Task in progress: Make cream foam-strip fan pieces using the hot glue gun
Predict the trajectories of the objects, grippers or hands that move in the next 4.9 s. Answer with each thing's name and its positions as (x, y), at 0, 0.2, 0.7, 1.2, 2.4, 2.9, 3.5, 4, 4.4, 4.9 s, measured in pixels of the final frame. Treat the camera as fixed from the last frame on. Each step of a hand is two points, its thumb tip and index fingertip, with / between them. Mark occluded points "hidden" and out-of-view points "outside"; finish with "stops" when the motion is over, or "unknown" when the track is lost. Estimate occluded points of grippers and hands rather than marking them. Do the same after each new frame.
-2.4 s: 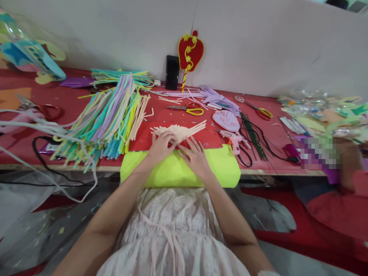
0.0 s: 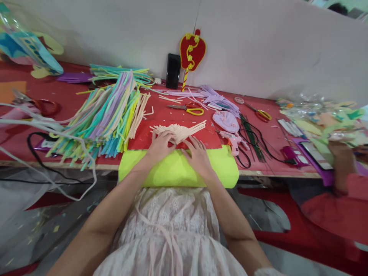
right hand: (184, 150)/(183, 141) (184, 150)/(184, 141) (189, 148)/(188, 137) (189, 147)/(187, 138) (193, 144)/(192, 135) (195, 143)/(195, 133) (196, 142)/(195, 133) (186, 149)/(185, 138) stops

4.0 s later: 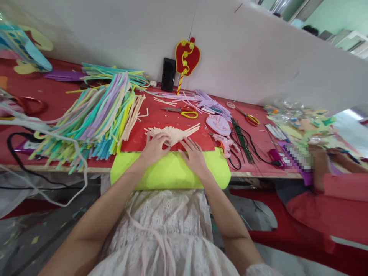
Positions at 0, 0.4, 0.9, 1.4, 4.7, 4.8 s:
cream strip fan piece: (173, 135) (173, 134) (173, 135) (173, 134) (156, 121) (158, 122)
left hand: (169, 146)/(171, 144) (169, 146)/(171, 144) (169, 146)/(170, 144) (169, 146)/(170, 144) (157, 117)/(153, 116) (156, 116)/(153, 115)

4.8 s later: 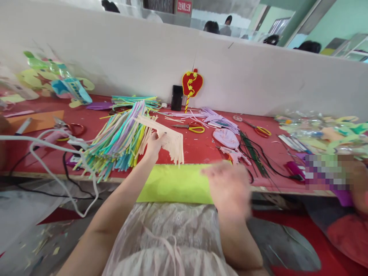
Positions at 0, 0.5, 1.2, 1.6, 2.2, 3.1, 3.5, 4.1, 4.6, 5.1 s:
cream strip fan piece: (168, 139) (171, 149) (176, 154) (181, 151) (182, 152) (172, 151) (177, 151) stops
pink hot glue gun: (234, 155) (234, 155) (234, 155) (234, 155) (234, 155) (234, 155) (234, 155) (240, 153) (196, 146) (198, 144)
left hand: (167, 135)/(164, 134) (166, 148)/(165, 147) (179, 158)/(179, 148) (183, 158)/(184, 147) (178, 165)/(180, 160) (164, 150)/(166, 148) (183, 156)/(183, 147) (178, 153)/(180, 146) (180, 154)/(182, 148) (180, 155)/(183, 149)
right hand: (220, 181)/(215, 181) (186, 153)/(186, 146) (189, 158)/(188, 153) (199, 155)/(199, 153) (199, 157)/(199, 151) (184, 161)/(183, 154) (224, 153)/(223, 153) (243, 159)/(244, 159) (189, 157)/(198, 150) (195, 155)/(202, 146)

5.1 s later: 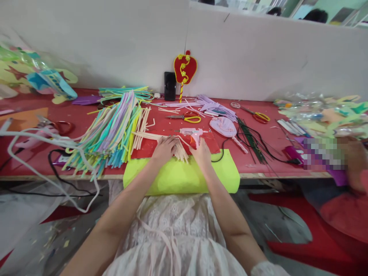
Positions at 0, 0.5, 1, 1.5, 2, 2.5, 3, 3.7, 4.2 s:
pink hot glue gun: (194, 134) (194, 136) (202, 135) (202, 137) (200, 137) (200, 137) (200, 138) (202, 141) (202, 142)
left hand: (175, 146)/(179, 141) (175, 146)/(179, 140) (175, 147)/(181, 141) (181, 151)/(184, 146) stops
right hand: (191, 146)/(198, 136) (191, 145)/(198, 138) (197, 142)/(207, 138) (200, 145)/(207, 137) (200, 146)/(205, 137) (199, 146)/(205, 137) (200, 147)/(205, 139) (202, 150)/(206, 141) (202, 151)/(207, 143)

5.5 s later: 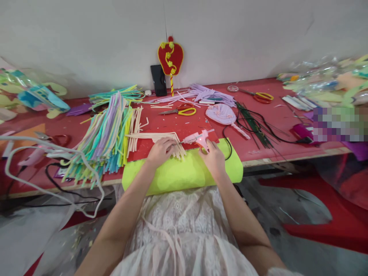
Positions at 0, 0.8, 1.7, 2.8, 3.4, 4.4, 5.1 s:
pink hot glue gun: (200, 139) (200, 139) (201, 143) (203, 147) (221, 126) (219, 129) (219, 129)
right hand: (202, 149)/(205, 140) (202, 150)/(205, 140) (203, 153)/(205, 143) (206, 157)/(207, 148) (217, 131)/(226, 128) (184, 156)/(184, 155) (186, 155)/(185, 156)

